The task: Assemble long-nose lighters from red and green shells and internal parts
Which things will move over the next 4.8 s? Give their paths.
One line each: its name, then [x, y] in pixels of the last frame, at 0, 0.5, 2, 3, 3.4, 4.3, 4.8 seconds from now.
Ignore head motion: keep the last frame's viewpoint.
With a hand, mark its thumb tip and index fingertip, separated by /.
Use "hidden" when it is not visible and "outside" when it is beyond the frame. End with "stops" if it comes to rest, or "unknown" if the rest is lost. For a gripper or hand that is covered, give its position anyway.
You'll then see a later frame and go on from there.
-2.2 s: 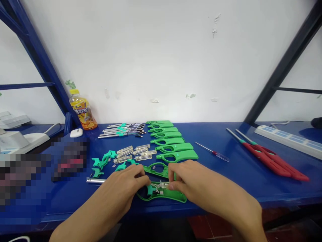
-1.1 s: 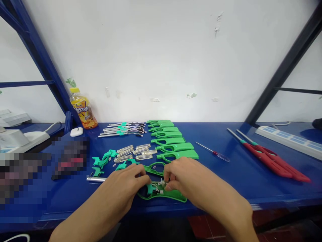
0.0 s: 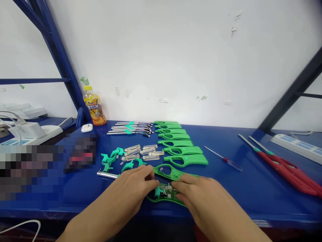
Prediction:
clear lighter fuel tank: [170, 191] [171, 191] [172, 192] [172, 192] [172, 192] [172, 191] [178, 194]
left hand: [144, 182]/[156, 191] [144, 184]/[156, 192] [155, 195]/[167, 199] [143, 187]/[166, 194] [142, 188]/[164, 193] [141, 186]/[164, 194] [136, 189]/[162, 196]
right hand: [182, 193]/[174, 198] [180, 194]/[167, 190] [178, 195]/[169, 191] [179, 195]/[168, 189] [178, 195]/[168, 189] [182, 193]/[169, 190] [194, 184]/[188, 180]

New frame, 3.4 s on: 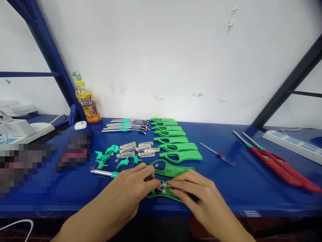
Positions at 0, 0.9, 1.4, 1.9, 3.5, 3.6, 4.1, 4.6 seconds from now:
green lighter shell cover: [171, 170] [171, 170] [171, 169] [169, 171] [159, 183] [158, 183] [156, 189] [157, 189]
left hand: [137, 184]/[159, 189] [136, 182]/[159, 189] [130, 186]/[157, 192] [141, 170]/[151, 169] [130, 166]/[146, 165] [129, 165]/[144, 166] [130, 176]/[135, 179] [131, 180]/[136, 184]
right hand: [172, 190]/[162, 185] [175, 188]/[163, 186] [188, 179]/[183, 175] [199, 170]/[194, 170] unknown

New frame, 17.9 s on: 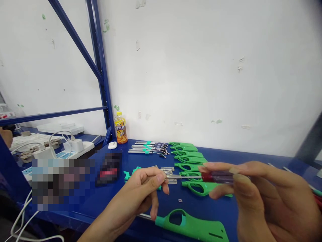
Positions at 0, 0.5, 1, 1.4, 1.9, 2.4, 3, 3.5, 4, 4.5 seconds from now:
green lighter body with long metal nozzle: [189, 227] [189, 227] [189, 227] [189, 227] [189, 227] [189, 227] [189, 227] [189, 227] [189, 227] [205, 222]
green lighter shell cover: [193, 226] [193, 226] [193, 226] [193, 226] [193, 226] [193, 226] [193, 226] [193, 226] [193, 226] [187, 220]
red-handled screwdriver: [206, 177] [205, 177] [204, 177] [204, 176] [210, 182] [234, 197] [250, 207] [246, 208] [247, 209] [234, 202]
left hand: [169, 170]/[167, 192] [169, 168]/[168, 191] [169, 168]/[167, 191] [170, 170]/[168, 190] [176, 184]/[171, 173] [202, 215]/[196, 186] [223, 226]/[234, 213] [220, 221]/[225, 225] [220, 223]/[225, 224] [195, 227]/[202, 216]
right hand: [230, 173]/[234, 173] [226, 172]/[232, 172] [226, 174]/[230, 170] [225, 170]/[228, 170] [228, 169]/[230, 168] [236, 177]/[234, 181] [238, 188]/[240, 195] [237, 192]/[242, 200] [236, 192]/[243, 200] [223, 186]/[232, 194]

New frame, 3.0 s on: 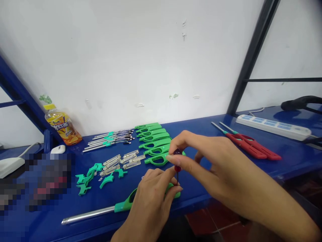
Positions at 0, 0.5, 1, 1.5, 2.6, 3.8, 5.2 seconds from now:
green lighter body with long metal nozzle: [135, 199] [135, 199] [135, 199] [152, 195] [140, 194] stops
green lighter shell cover: [136, 196] [136, 196] [136, 196] [157, 194] [139, 193] [138, 194] [136, 193]
red-handled screwdriver: [178, 168] [177, 169] [179, 169] [170, 168] [157, 162] [159, 169] [157, 167]
left hand: [175, 185]/[181, 172] [174, 183]/[177, 184] [174, 184]/[177, 183] [152, 199]/[159, 186] [145, 198]/[156, 182] stops
right hand: [169, 155]/[172, 160] [171, 158]/[175, 163] [171, 158]/[177, 163] [161, 157]/[169, 161] [148, 148]/[156, 149] [154, 158]/[149, 167] [153, 156]/[145, 156]

